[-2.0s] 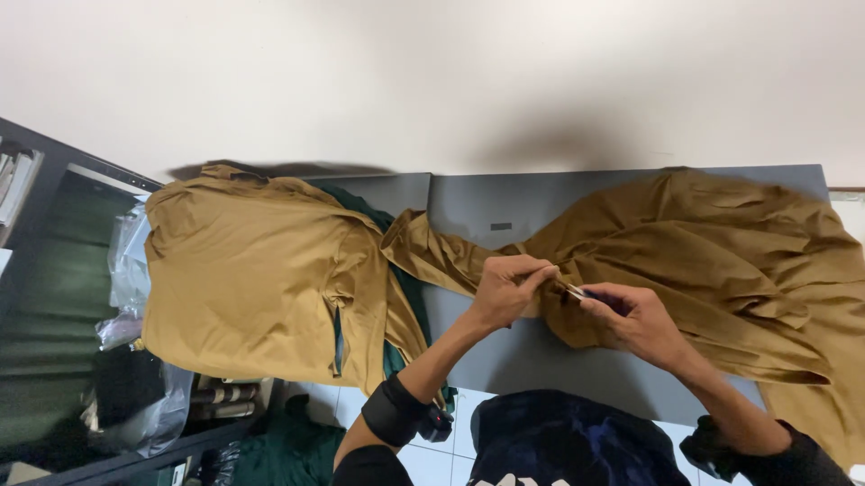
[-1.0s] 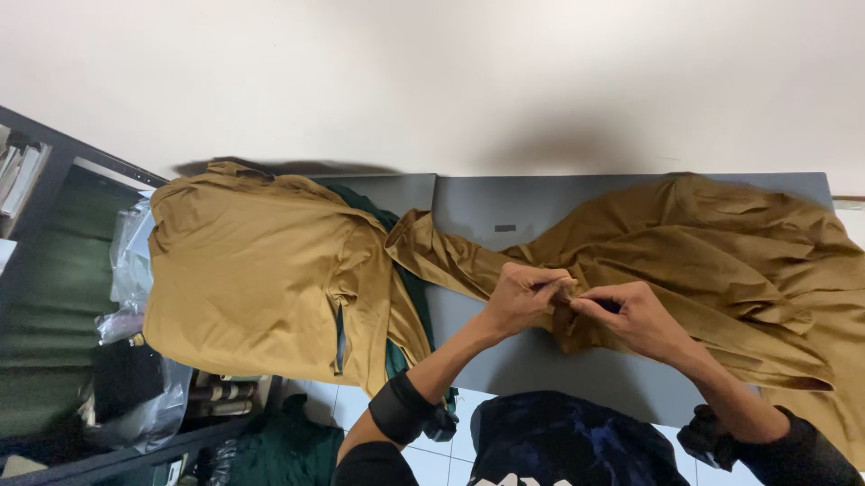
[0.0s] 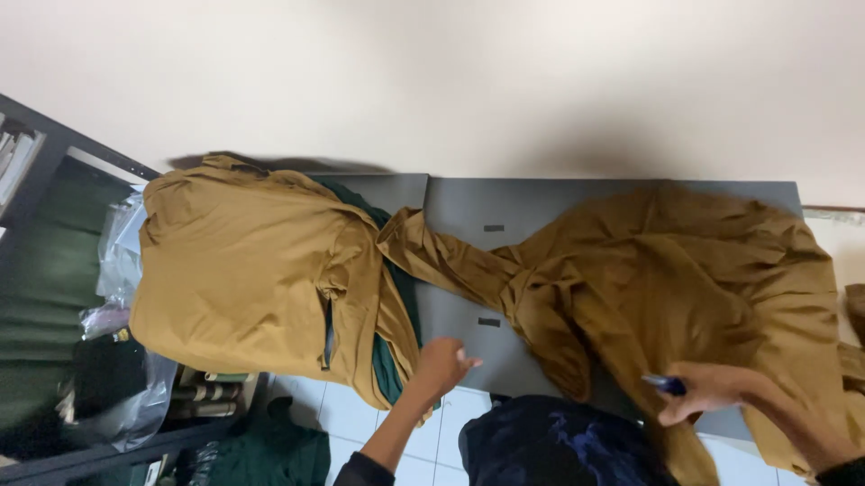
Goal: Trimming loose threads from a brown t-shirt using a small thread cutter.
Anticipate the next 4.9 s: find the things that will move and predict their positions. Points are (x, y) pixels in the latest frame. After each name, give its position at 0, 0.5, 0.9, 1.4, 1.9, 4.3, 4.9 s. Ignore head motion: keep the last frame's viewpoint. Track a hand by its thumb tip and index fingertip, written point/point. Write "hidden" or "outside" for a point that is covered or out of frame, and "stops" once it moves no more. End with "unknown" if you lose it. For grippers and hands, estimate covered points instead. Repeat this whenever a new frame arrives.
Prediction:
brown long-sleeve t-shirt: (662, 290) (634, 298) (599, 328) (596, 340) (589, 371) (589, 302) (510, 397)
small blue thread cutter: (664, 383) (639, 323) (674, 235) (666, 234) stops
left hand: (480, 364)/(456, 364) (494, 367)/(497, 355) (445, 372)/(450, 363) (440, 375)/(438, 365) (464, 395)/(468, 400) (267, 144)/(266, 115) (238, 143)/(237, 145)
right hand: (664, 421)/(686, 410) (627, 329)/(635, 324) (670, 251)/(683, 241) (597, 410)/(594, 366) (550, 458)/(562, 404) outside outside/(696, 466)

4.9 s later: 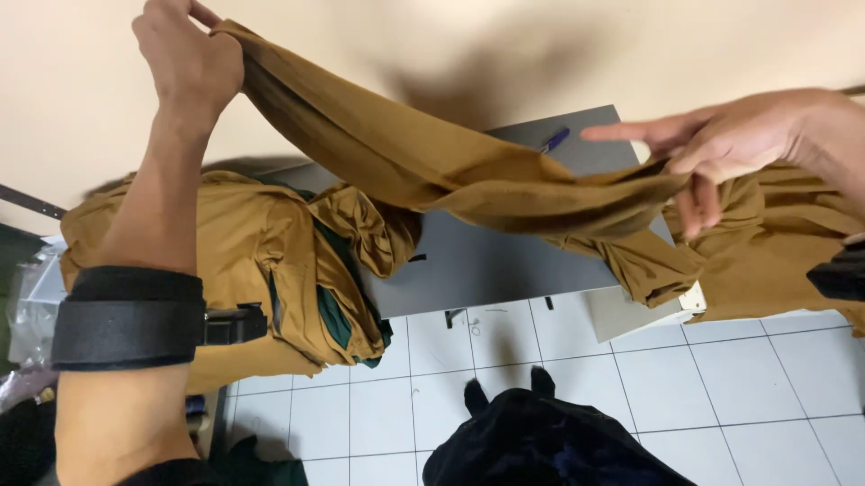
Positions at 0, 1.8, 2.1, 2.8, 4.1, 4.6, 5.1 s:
brown long-sleeve t-shirt: (473, 175) (578, 103) (546, 150) (539, 238) (540, 254) (542, 227) (554, 229)
left hand: (215, 31)/(215, 32) (240, 4)/(253, 28) (296, 221)/(284, 241) (324, 256)/(333, 252) (496, 302)/(490, 298) (507, 252)/(498, 249) (535, 230)/(527, 233)

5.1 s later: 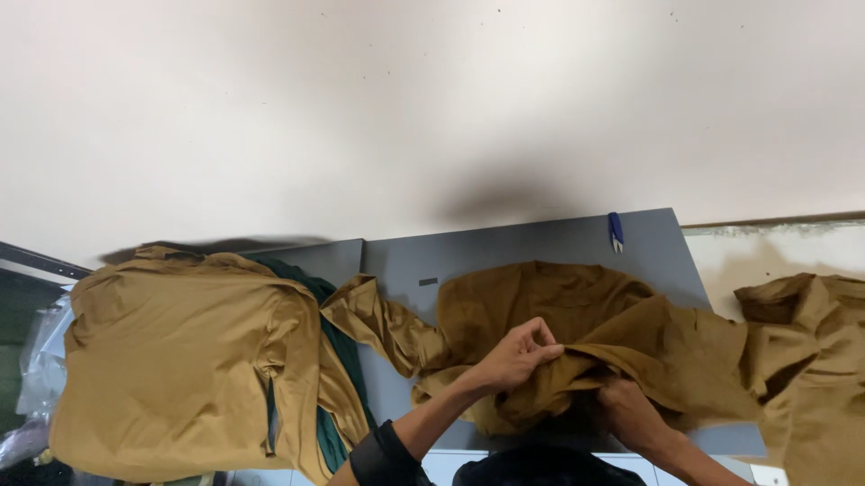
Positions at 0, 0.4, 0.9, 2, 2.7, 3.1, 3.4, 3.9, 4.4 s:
brown long-sleeve t-shirt: (581, 337) (576, 340) (570, 339) (568, 352) (566, 358) (564, 362) (563, 361) (556, 367) (544, 332)
left hand: (558, 347)/(548, 348) (449, 254)/(437, 252) (543, 396)/(548, 370) (538, 376)/(543, 343) (529, 361)/(541, 346) (526, 347)/(526, 323) (512, 314)/(489, 281) (491, 356)/(480, 310) (476, 327)/(468, 317)
right hand: (594, 402)/(589, 389) (612, 447)/(603, 424) (605, 398)/(606, 359) (592, 412)/(558, 369) (594, 405)/(586, 378) (593, 404)/(589, 392) (582, 406)/(590, 395) (574, 377)/(571, 359) (617, 319)/(608, 295)

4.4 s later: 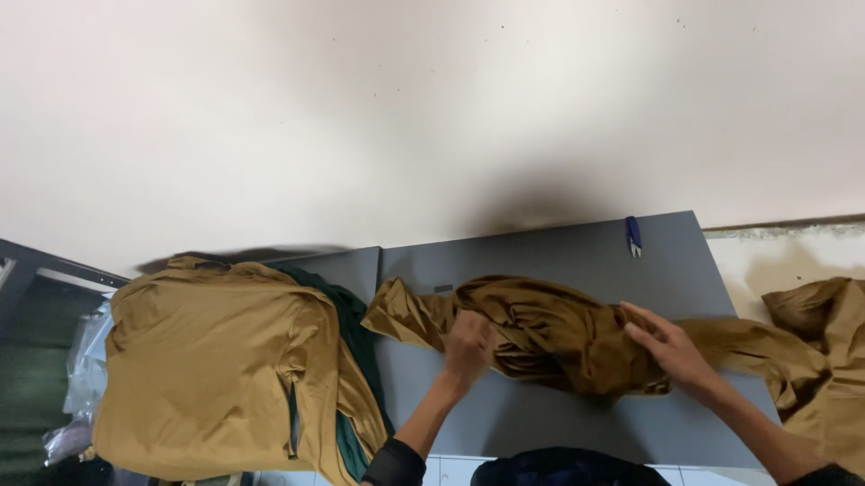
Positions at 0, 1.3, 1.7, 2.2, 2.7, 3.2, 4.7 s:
brown long-sleeve t-shirt: (561, 337) (555, 364) (558, 351) (558, 338) (554, 314) (573, 317) (574, 339)
left hand: (493, 332)/(485, 322) (523, 346)/(533, 335) (506, 343)/(511, 344) (532, 349)/(517, 340) (409, 293)/(414, 282) (499, 336)/(503, 328) (521, 363)/(537, 334)
right hand: (636, 324)/(627, 300) (604, 383)/(597, 347) (627, 359)/(631, 336) (634, 344)/(644, 330) (702, 324)/(712, 317) (537, 357)/(534, 323) (583, 355)/(577, 342)

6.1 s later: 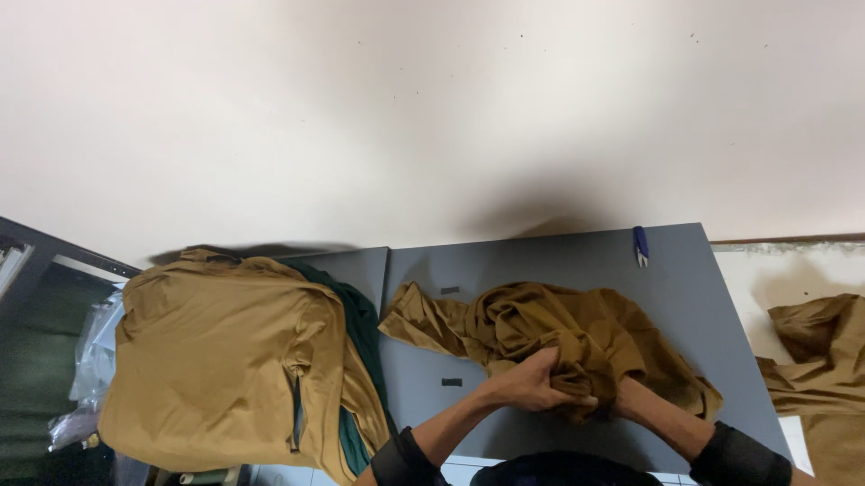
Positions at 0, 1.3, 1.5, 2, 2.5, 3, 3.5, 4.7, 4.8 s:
brown long-sleeve t-shirt: (581, 344) (569, 356) (565, 350) (562, 351) (565, 358) (565, 361) (566, 364) (557, 359) (559, 351)
left hand: (590, 407)/(600, 367) (513, 328)/(518, 311) (513, 319)/(524, 315) (508, 359)/(480, 337) (534, 336)/(541, 329) (526, 312)/(548, 316) (535, 323)/(531, 332) (519, 325)/(515, 325) (532, 332)/(526, 328)
right hand: (580, 388)/(569, 370) (584, 346)/(577, 312) (580, 354)/(573, 346) (610, 321)/(598, 317) (589, 326)/(574, 325) (577, 339)/(573, 335) (600, 329)/(587, 323) (549, 326)/(550, 298) (567, 318)/(569, 288)

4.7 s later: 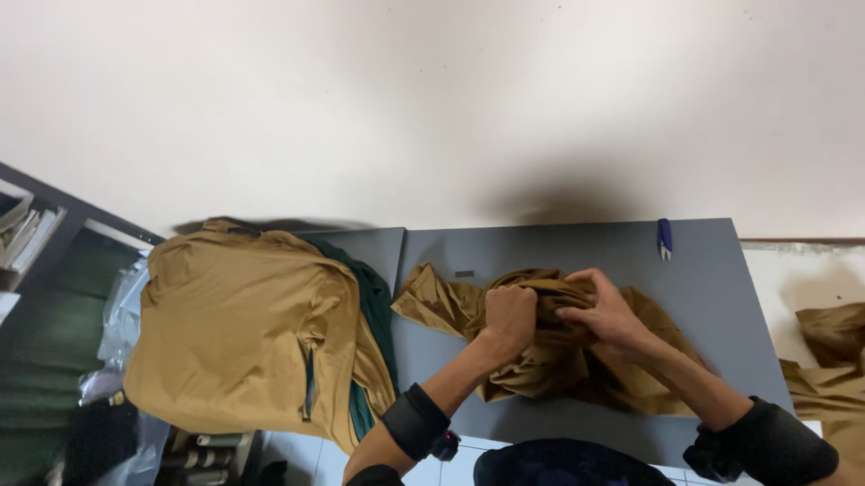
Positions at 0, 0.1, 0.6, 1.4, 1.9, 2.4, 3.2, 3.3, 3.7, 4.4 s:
brown long-sleeve t-shirt: (565, 344) (567, 336) (573, 326) (595, 308) (585, 325) (575, 325) (577, 328) (578, 329) (573, 327) (581, 334)
left hand: (528, 308)/(524, 308) (541, 316)/(535, 312) (564, 310)/(552, 300) (548, 330)/(514, 265) (571, 293)/(582, 289) (548, 282)/(557, 280) (562, 312)/(562, 295) (563, 303)/(567, 300) (561, 289)/(564, 296) (533, 291)/(551, 300)
right hand: (560, 311)/(562, 283) (579, 304)/(584, 274) (573, 345)/(573, 331) (713, 234)/(689, 238) (635, 266)/(630, 280) (616, 291)/(605, 287) (627, 294)/(600, 266) (623, 293)/(599, 273) (618, 298)/(626, 269) (639, 287)/(618, 279)

